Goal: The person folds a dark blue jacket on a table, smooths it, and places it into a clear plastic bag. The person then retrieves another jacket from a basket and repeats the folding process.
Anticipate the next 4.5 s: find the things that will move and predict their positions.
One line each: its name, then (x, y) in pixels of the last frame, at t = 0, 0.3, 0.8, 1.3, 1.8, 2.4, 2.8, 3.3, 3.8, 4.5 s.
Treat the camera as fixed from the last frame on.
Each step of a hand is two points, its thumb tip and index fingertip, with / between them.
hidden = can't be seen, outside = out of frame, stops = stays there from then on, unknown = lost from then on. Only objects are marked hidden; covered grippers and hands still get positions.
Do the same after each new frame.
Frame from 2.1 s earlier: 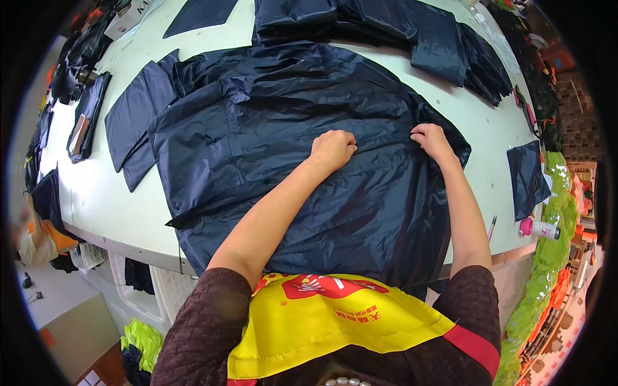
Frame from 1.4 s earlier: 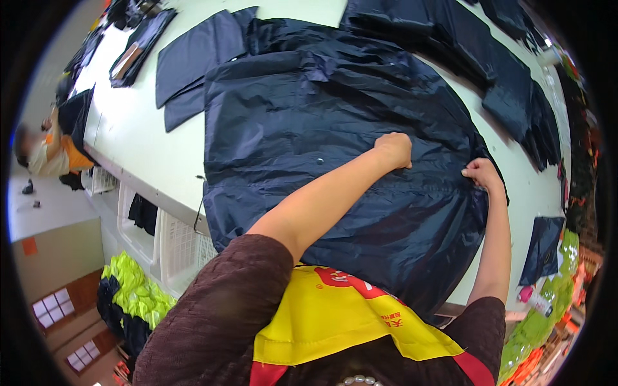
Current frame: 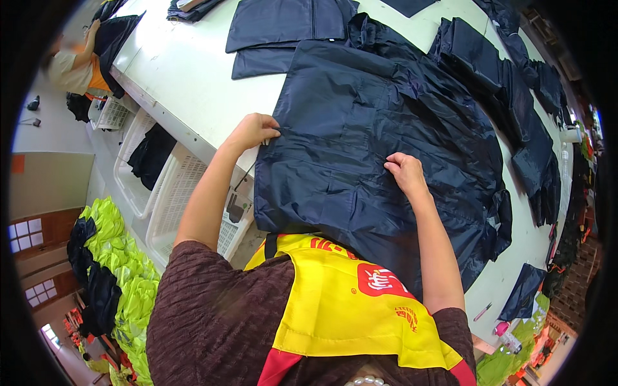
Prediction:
dark blue rain jacket: (381, 159) (379, 158) (383, 160) (406, 177) (402, 181) (413, 188) (386, 196) (239, 258) (437, 209) (403, 172)
left hand: (277, 134)/(276, 129) (277, 132)/(273, 129) (275, 131)/(266, 126) outside outside (423, 308)/(449, 270) (394, 289)/(406, 279) unknown
right hand: (386, 163)/(388, 158) (385, 164)/(387, 161) (385, 165)/(389, 158) (470, 251)/(495, 257) (469, 256)/(471, 252) (465, 270)/(473, 253) (437, 255)/(462, 233) (373, 222)/(374, 212) (454, 325)/(445, 303) (444, 339)/(448, 326)

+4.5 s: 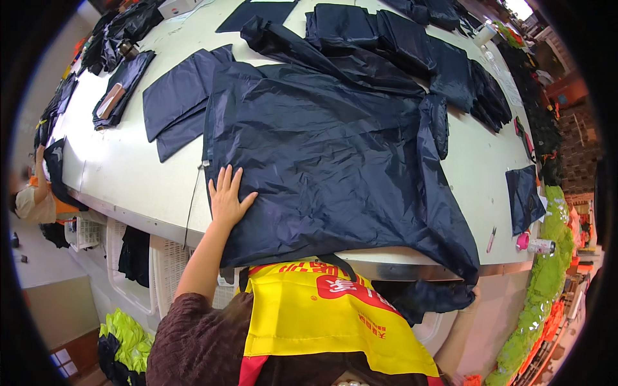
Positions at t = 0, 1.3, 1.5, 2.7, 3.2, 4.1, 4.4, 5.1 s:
left hand: (253, 194)/(239, 168) (234, 72)/(215, 77) (237, 65)/(224, 71) (255, 233)/(242, 200) (372, 258)/(384, 239) (299, 254)/(302, 228) (232, 187)/(222, 177) (219, 249)/(218, 220)
right hand: (465, 285)/(463, 271) (426, 130)/(440, 110) (426, 123)/(434, 115) (421, 224)/(441, 215) (397, 288)/(382, 285) (387, 246)/(395, 230) (385, 251)/(392, 231) (419, 231)/(425, 223)

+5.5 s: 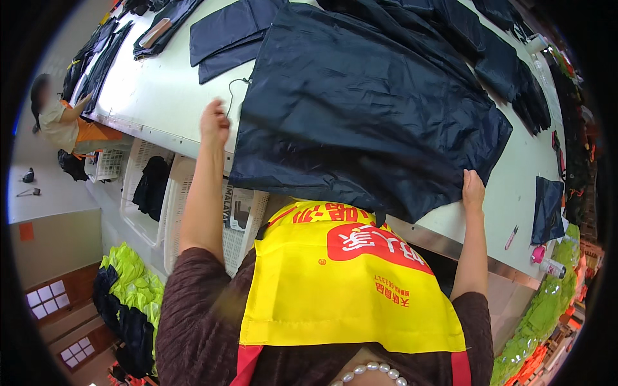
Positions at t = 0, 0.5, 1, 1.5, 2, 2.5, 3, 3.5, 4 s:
dark blue rain jacket: (357, 116) (372, 113) (373, 117) (371, 122) (377, 121) (377, 134) (386, 127) (386, 127) (382, 114)
left hand: (224, 101)/(230, 102) (283, 76)/(280, 77) (245, 154)/(248, 141) (241, 170)/(243, 151) (234, 177)/(246, 162) (249, 121)/(247, 114) (327, 166)/(332, 142) (327, 171)/(332, 146) (325, 179)/(329, 155)
right hand: (467, 171)/(469, 177) (402, 188)/(408, 167) (414, 217)/(410, 204) (444, 200)/(451, 175) (449, 197)/(440, 181) (445, 192)/(448, 199) (438, 281)/(431, 247) (413, 99)/(424, 70) (457, 57)/(463, 47)

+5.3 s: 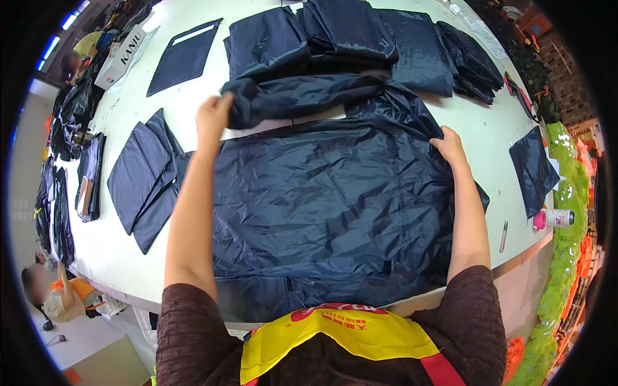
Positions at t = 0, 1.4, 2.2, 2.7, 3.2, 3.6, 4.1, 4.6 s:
dark blue rain jacket: (333, 207) (307, 217) (319, 211) (305, 251) (319, 251) (329, 248) (325, 227) (332, 229)
left hand: (230, 95)/(222, 104) (179, 168)/(185, 168) (192, 168)/(177, 162) (177, 236)/(173, 232) (204, 275)/(202, 273) (188, 276)/(190, 266) (221, 269)/(203, 262) (227, 285)/(223, 273)
right hand: (435, 139)/(443, 131) (361, 178)/(372, 144) (394, 149)/(401, 119) (430, 216)/(428, 210) (357, 290)/(352, 266) (341, 305)/(337, 286) (344, 272)/(344, 246) (274, 283)/(260, 265)

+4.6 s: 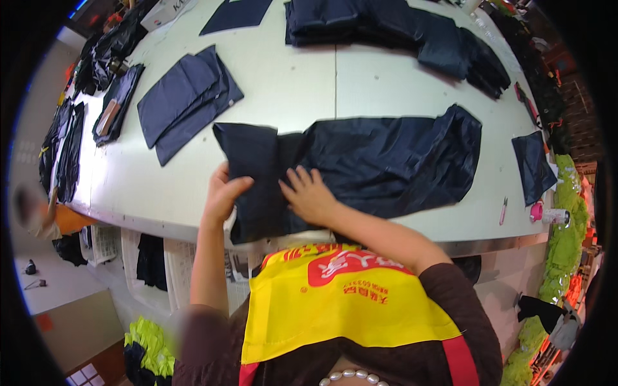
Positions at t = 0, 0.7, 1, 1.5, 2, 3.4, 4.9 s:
dark blue rain jacket: (352, 169) (378, 171) (376, 170) (375, 168) (461, 153) (351, 166) (314, 178)
folded dark blue rain trousers: (440, 43) (440, 43) (441, 48) (457, 74) (359, 165) hidden hidden
left hand: (253, 182)/(251, 171) (326, 175)/(318, 174) (322, 180)/(315, 181) (325, 174)/(318, 172) (357, 229)/(350, 198) (351, 191)/(349, 164) (280, 229)/(296, 203)
right hand: (291, 205)/(283, 184) (429, 75)/(426, 78) (456, 69)/(457, 77) (471, 92)/(474, 90) (423, 141)/(418, 123) (284, 200)/(294, 172) (340, 159)/(359, 132)

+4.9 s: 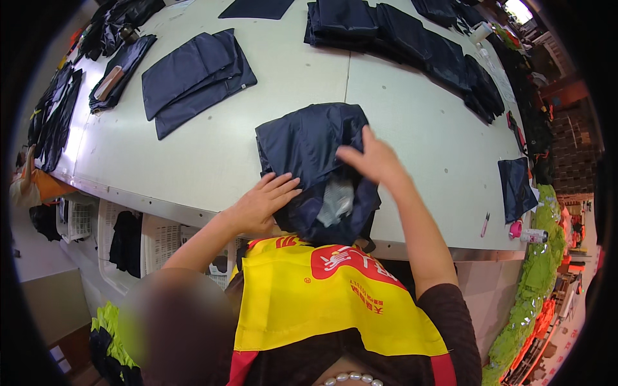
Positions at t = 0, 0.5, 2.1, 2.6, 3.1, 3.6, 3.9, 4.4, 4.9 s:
dark blue rain jacket: (319, 169) (325, 172) (390, 204) (390, 202) (405, 208) (377, 197) (344, 207) (367, 203) (370, 189)
dark blue zippered pouch: (187, 72) (187, 72) (184, 70) (208, 79) (312, 147) (307, 140) (308, 130) (348, 118) (357, 91)
left hand: (276, 217)/(298, 191) (291, 190)/(312, 187) (218, 73)/(217, 72) (240, 102)/(240, 102) (321, 184)/(321, 176) (318, 176)/(316, 172) (309, 158)/(306, 159) (339, 188)/(343, 183) (325, 176)/(324, 164)
right hand: (347, 154)/(366, 132) (344, 155)/(365, 149) (389, 210)/(401, 174) (390, 210)/(399, 175) (404, 205)/(409, 179) (383, 207)/(391, 173) (362, 224)/(358, 187) (356, 182)/(361, 170) (367, 161)/(365, 153)

